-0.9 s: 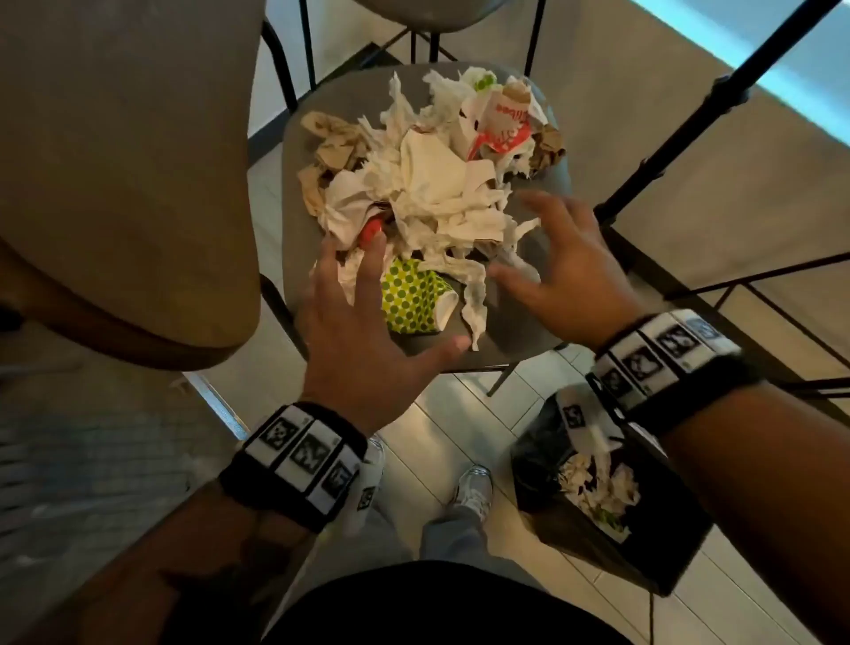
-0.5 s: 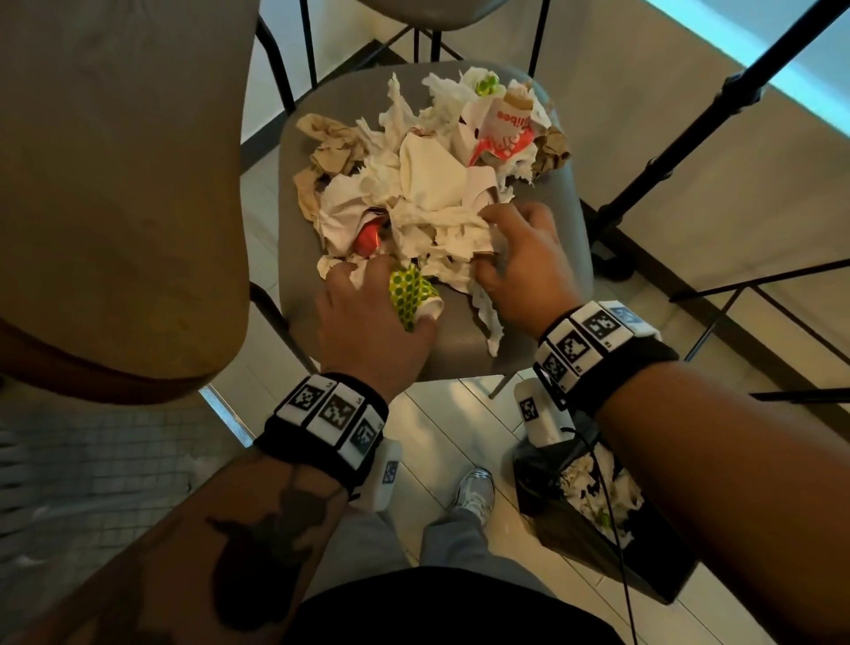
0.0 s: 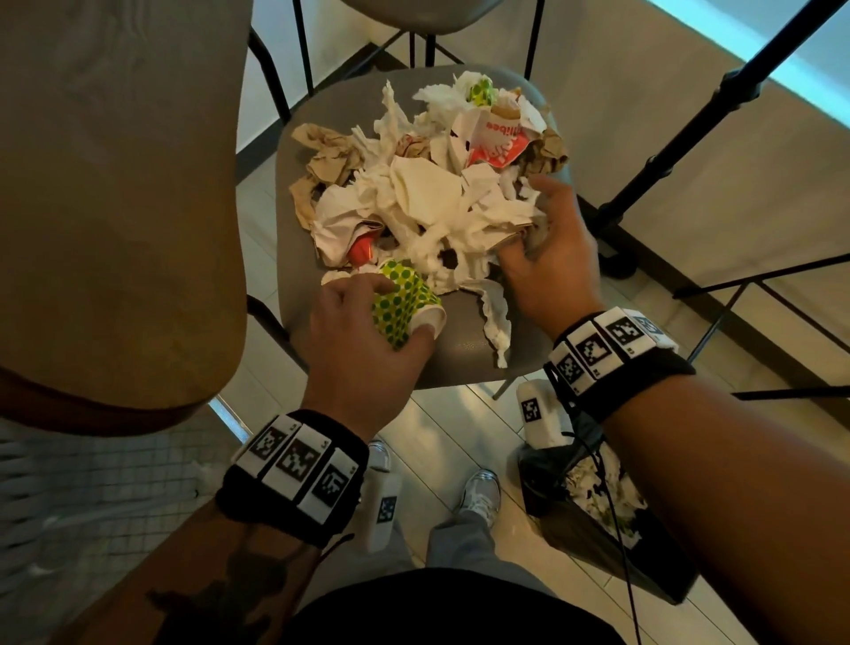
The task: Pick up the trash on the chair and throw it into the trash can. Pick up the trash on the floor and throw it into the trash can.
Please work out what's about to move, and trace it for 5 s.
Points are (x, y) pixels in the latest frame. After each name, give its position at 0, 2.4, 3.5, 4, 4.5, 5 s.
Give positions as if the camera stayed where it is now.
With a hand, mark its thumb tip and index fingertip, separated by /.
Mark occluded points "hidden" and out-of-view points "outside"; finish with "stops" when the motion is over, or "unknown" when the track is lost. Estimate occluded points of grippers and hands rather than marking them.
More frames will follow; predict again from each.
green dotted paper cup: (405, 303) (664, 355) (592, 484) stops
red and white printed carton: (497, 138) outside hidden hidden hidden hidden
left hand: (433, 322)/(389, 284) (809, 481)/(758, 382) (606, 500)/(599, 450) unknown
right hand: (504, 227)/(529, 183) outside (647, 492)/(665, 477) unknown

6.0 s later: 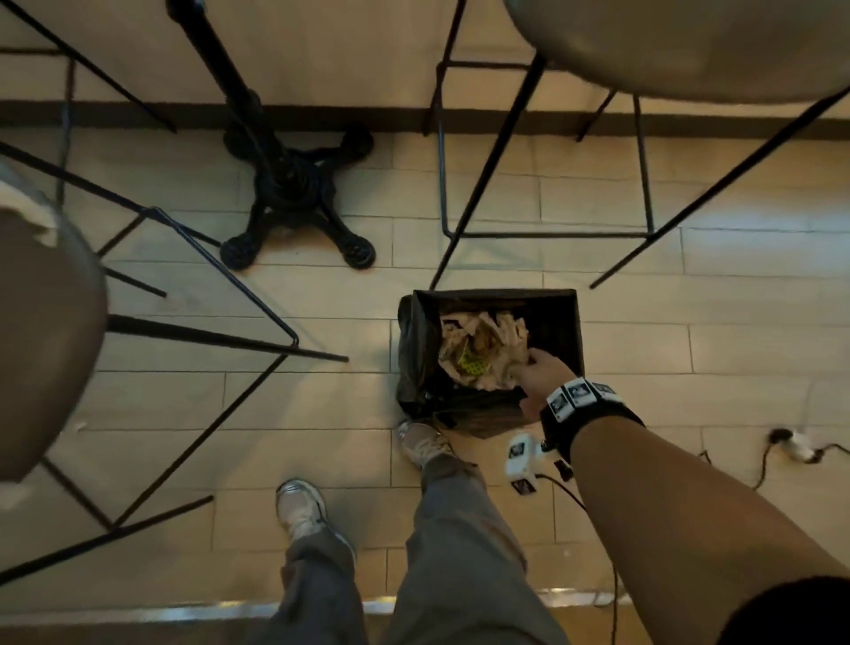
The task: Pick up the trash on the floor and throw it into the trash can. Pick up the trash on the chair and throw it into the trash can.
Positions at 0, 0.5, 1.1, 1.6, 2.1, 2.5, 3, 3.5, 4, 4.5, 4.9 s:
crumpled white and red wrapper: outside outside outside outside outside outside (305, 302) (454, 340) (452, 320) stops
twisted white tissue strip: outside outside outside outside outside outside (405, 251) (542, 343) hidden hidden hidden

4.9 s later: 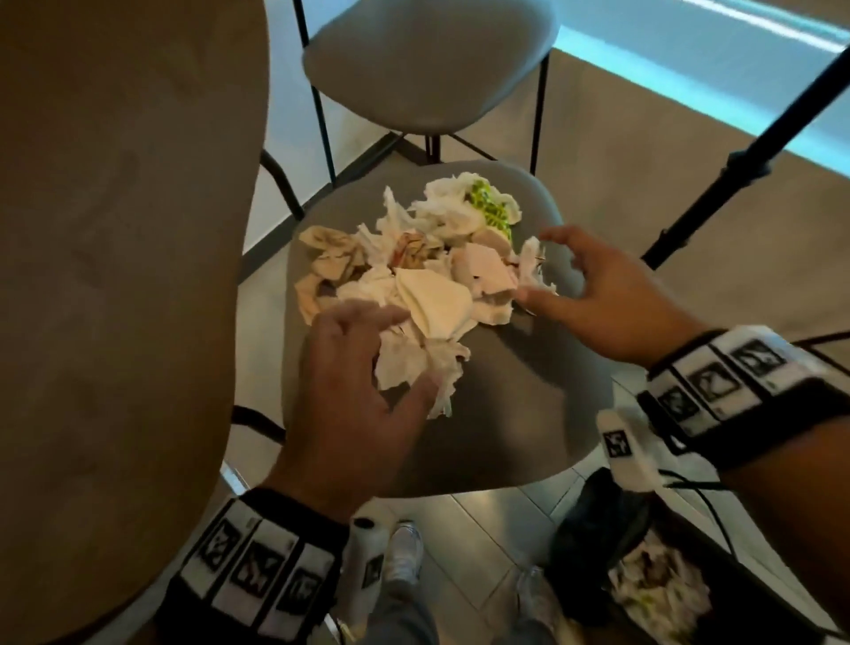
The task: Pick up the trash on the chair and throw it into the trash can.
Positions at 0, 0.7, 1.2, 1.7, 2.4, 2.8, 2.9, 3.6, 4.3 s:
crumpled white tissue wad: (409, 352) (386, 330) (405, 306) (612, 365) (731, 611) (712, 585) (712, 585) hidden hidden
flattened pale pink and red carton: (483, 269) (497, 280) (535, 256) (695, 358) (707, 639) (706, 614) stops
flattened white paper cup: (434, 302) (434, 302) (434, 302) (434, 302) (434, 302) (434, 302) (434, 302) (434, 302) (457, 319)
left hand: (441, 379)/(407, 316) (409, 353)/(398, 331) (426, 328)/(410, 305) (637, 406)/(618, 387) (766, 632)/(741, 586) (709, 605)/(692, 564) (693, 591)/(695, 571) (490, 452)/(490, 410) (469, 352)/(458, 282)
right hand: (514, 291)/(536, 235) (504, 311)/(509, 278) (537, 288)/(549, 256) (739, 420)/(761, 378) outside outside outside (576, 308)/(574, 285) (481, 242)/(475, 196)

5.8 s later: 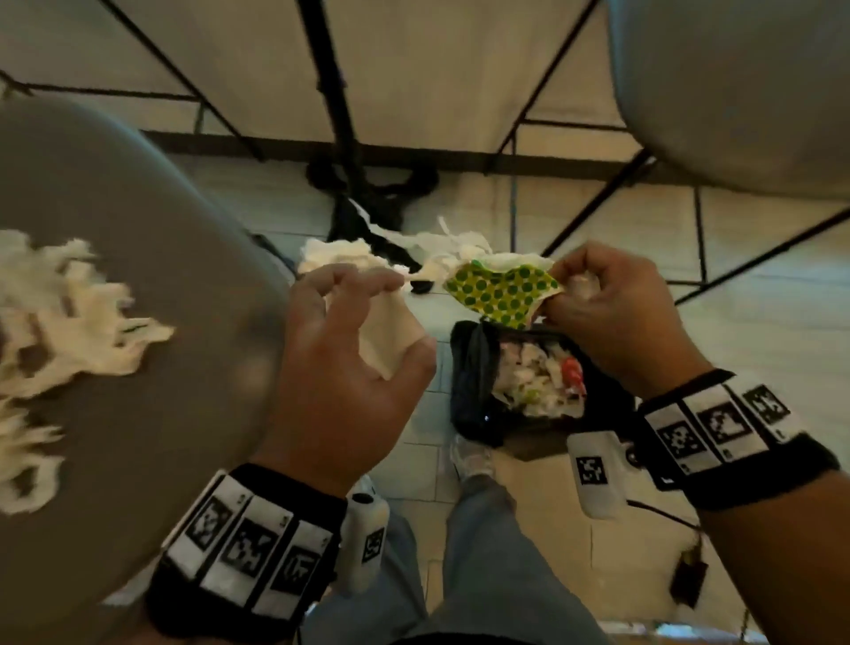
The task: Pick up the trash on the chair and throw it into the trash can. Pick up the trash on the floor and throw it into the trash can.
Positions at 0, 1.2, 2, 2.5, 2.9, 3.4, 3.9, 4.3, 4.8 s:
flattened white paper cup: (385, 326) (513, 381) (513, 381) (513, 381) (513, 381) (513, 381) hidden hidden hidden
crushed green dotted cup with tissue: (502, 290) (547, 380) stops
small twisted white tissue: (27, 465) (27, 465) (27, 465) (27, 465) (27, 465) (27, 465) (27, 465) (27, 465) (63, 437)
long torn white tissue: (86, 319) (86, 319) (86, 319) (86, 319) (86, 319) (86, 319) (86, 319) (86, 319) outside
left hand: (427, 345)/(398, 284) (513, 401)/(497, 373) unknown
right hand: (527, 297)/(544, 286) (533, 386)/(544, 363) unknown

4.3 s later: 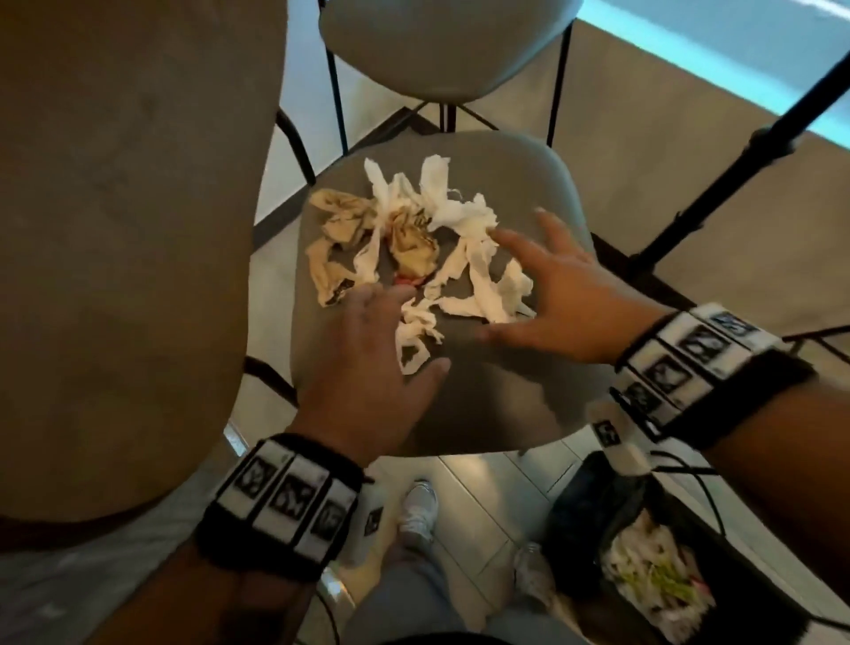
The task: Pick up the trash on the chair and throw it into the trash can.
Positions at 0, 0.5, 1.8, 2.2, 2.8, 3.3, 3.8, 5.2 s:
small twisted white tissue: (417, 334) (443, 345) (724, 561) (684, 572) hidden hidden hidden hidden
long torn white tissue: (485, 273) (460, 245) (749, 624) (693, 617) hidden hidden hidden hidden
brown napkin with white tissue strip: (345, 217) (345, 217) (345, 217) (345, 217) (345, 217) (345, 217) (348, 213) (757, 419)
crumpled brown and red wrapper: (412, 243) (412, 243) (412, 243) (412, 243) (412, 243) (412, 243) (410, 227) outside
left hand: (448, 366)/(415, 288) (432, 339)/(441, 316) (731, 573)/(727, 564) (691, 592)/(687, 557) (697, 580)/(700, 554) (593, 422)/(601, 397) (404, 269)/(332, 211) (756, 453)/(763, 463)
right hand: (481, 333)/(491, 227) (483, 288)/(475, 276) outside/(742, 640) (710, 611)/(698, 615) (709, 610)/(706, 607) (646, 345)/(638, 338) (390, 257)/(393, 163) outside

